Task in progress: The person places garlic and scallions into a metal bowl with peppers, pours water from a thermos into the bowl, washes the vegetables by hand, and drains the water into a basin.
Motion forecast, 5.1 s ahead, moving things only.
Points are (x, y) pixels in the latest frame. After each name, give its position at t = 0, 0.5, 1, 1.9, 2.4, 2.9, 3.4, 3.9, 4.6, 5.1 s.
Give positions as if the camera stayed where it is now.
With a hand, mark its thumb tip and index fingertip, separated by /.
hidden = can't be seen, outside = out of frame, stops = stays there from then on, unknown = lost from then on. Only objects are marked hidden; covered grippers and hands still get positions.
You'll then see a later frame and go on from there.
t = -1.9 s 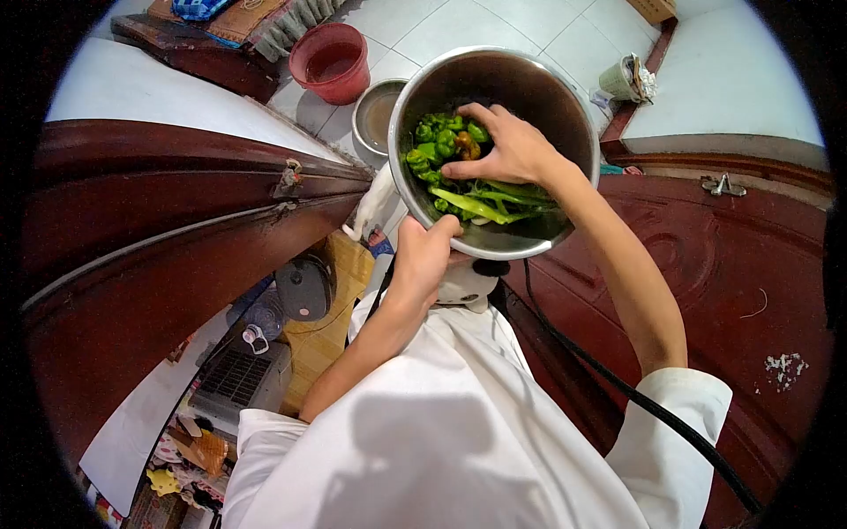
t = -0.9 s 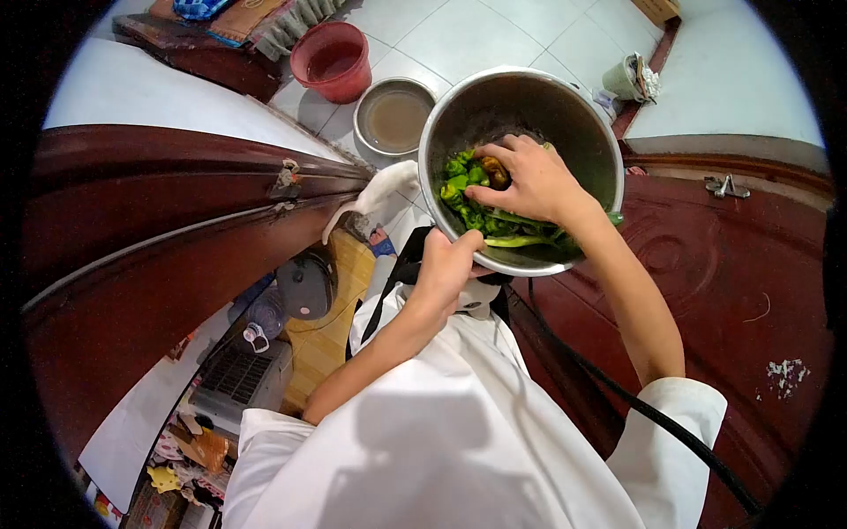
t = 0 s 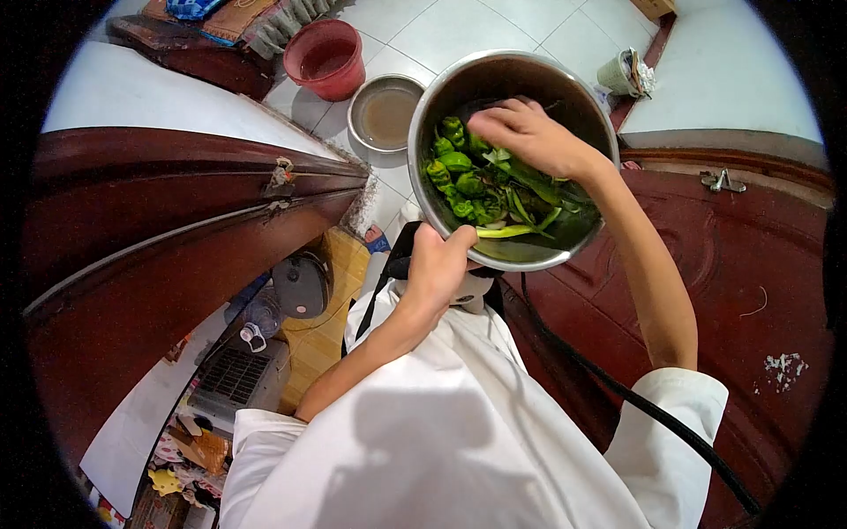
stainless steel mixing bowl: (512, 160) (500, 155) (484, 143) (473, 129) (473, 134) (477, 142) (472, 137) (454, 131) (416, 124) (383, 122)
pile of small green peppers: (466, 175) (454, 167) (445, 148) (436, 134) (437, 141) (438, 148) (433, 144) (419, 133) (393, 132) (367, 129)
long light-green chili pepper: hidden hidden (465, 113) (466, 90) (459, 99) (470, 120) (471, 119) (451, 113) (404, 115) (374, 117)
cut scallion stalks: (527, 198) (528, 213) (494, 209) (479, 120) (466, 130) (468, 143) (461, 139) (451, 131) (426, 147) (390, 139)
left hand: (474, 229)/(481, 213) (461, 219)/(462, 197) (456, 215)/(461, 202) (440, 201)/(443, 188) (445, 206)/(448, 187) (446, 208)/(449, 196) (447, 207)/(448, 193) (428, 197)/(433, 178) (406, 157)/(400, 152) (379, 142)/(375, 143)
right hand: (480, 140)/(474, 119) (480, 176)/(467, 128) (477, 170)/(476, 101) (468, 166)/(463, 150) (488, 186)/(495, 178) (481, 183)/(484, 180) (468, 188)/(476, 169) (439, 182)/(446, 167) (390, 121)/(400, 102) (364, 123)/(375, 102)

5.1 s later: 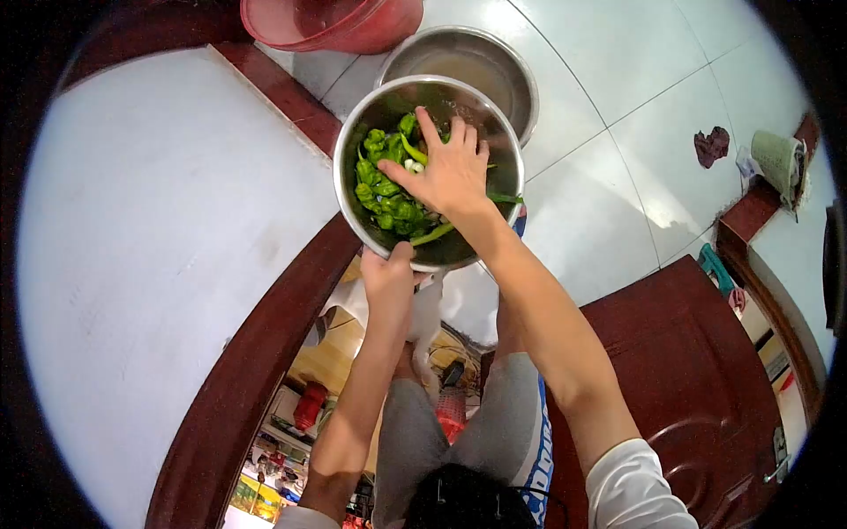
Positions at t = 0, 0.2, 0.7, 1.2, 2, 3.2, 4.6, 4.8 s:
stainless steel mixing bowl: (429, 173) (419, 154) (405, 144) (392, 138) (385, 128) (366, 109) (324, 110) (309, 110)
pile of small green peppers: (389, 183) (384, 166) (372, 153) (360, 147) (353, 138) (336, 121) (303, 123) (292, 122)
long light-green chili pepper: (412, 151) (409, 135) (397, 126) (384, 117) (378, 109) (363, 84) (336, 64) (327, 60)
cut scallion stalks: (437, 230) (425, 204) (408, 189) (392, 186) (385, 179) (368, 169) (328, 184) (318, 188)
left hand: (407, 240)/(402, 225) (400, 212)/(391, 192) (399, 203)/(376, 181) (386, 200)/(363, 184) (387, 196)/(345, 174) (375, 193)/(328, 173) (340, 222)/(303, 205) (329, 232)/(289, 217)
right hand: (384, 167)/(420, 106) (380, 145)/(424, 101) (376, 135)/(408, 104) (365, 122)/(394, 97) (353, 116)/(387, 85) (331, 92)/(372, 54) (289, 79)/(348, 22) (275, 77)/(342, 12)

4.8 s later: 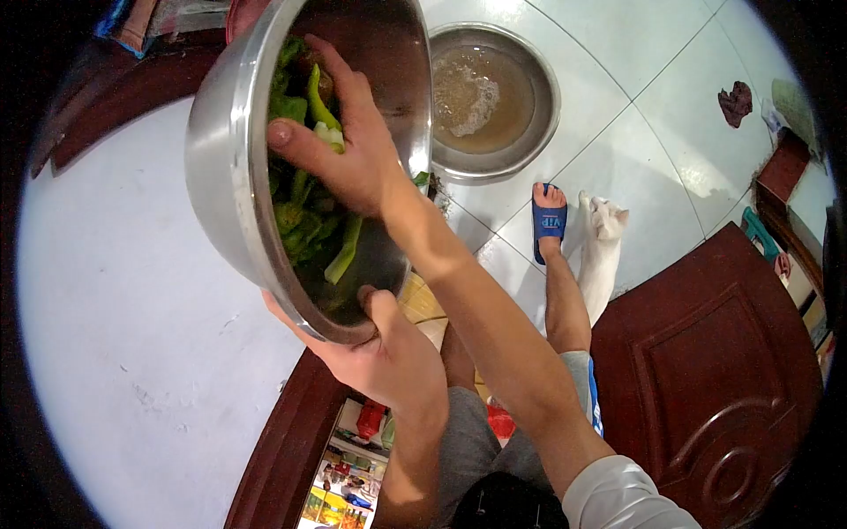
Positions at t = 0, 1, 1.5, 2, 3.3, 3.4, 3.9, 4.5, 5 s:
stainless steel mixing bowl: (315, 164) (398, 261) hidden hidden outside outside outside outside outside
pile of small green peppers: (299, 183) (328, 312) hidden hidden outside outside outside outside outside
long light-green chili pepper: (319, 106) (323, 251) hidden hidden outside outside outside outside outside
cut scallion stalks: (344, 246) (488, 382) hidden hidden outside outside outside outside outside
left hand: (364, 290)/(320, 280) (427, 425)/(400, 383) unknown
right hand: (266, 143)/(323, 45) (305, 307)/(320, 134) unknown

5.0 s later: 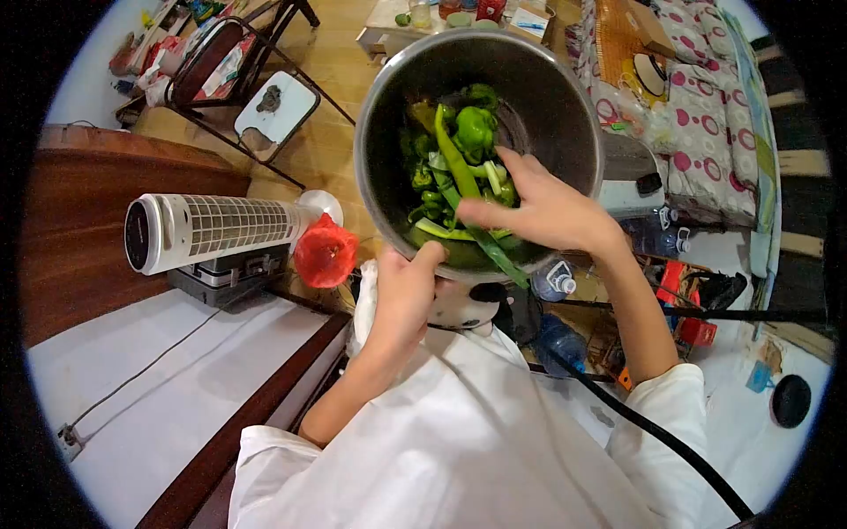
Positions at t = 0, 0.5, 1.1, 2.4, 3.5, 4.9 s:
stainless steel mixing bowl: (478, 155) (404, 48) (341, 4) outside outside outside
pile of small green peppers: (450, 159) (383, 57) (328, 8) outside outside outside
long light-green chili pepper: (454, 159) (393, 5) outside outside outside outside
cut scallion stalks: (474, 225) (408, 43) outside outside outside outside
left hand: (441, 242)/(442, 218) (382, 119)/(388, 114) (324, 46)/(330, 46) outside outside outside
right hand: (469, 212)/(508, 155) (419, 49)/(434, 28) outside outside outside outside

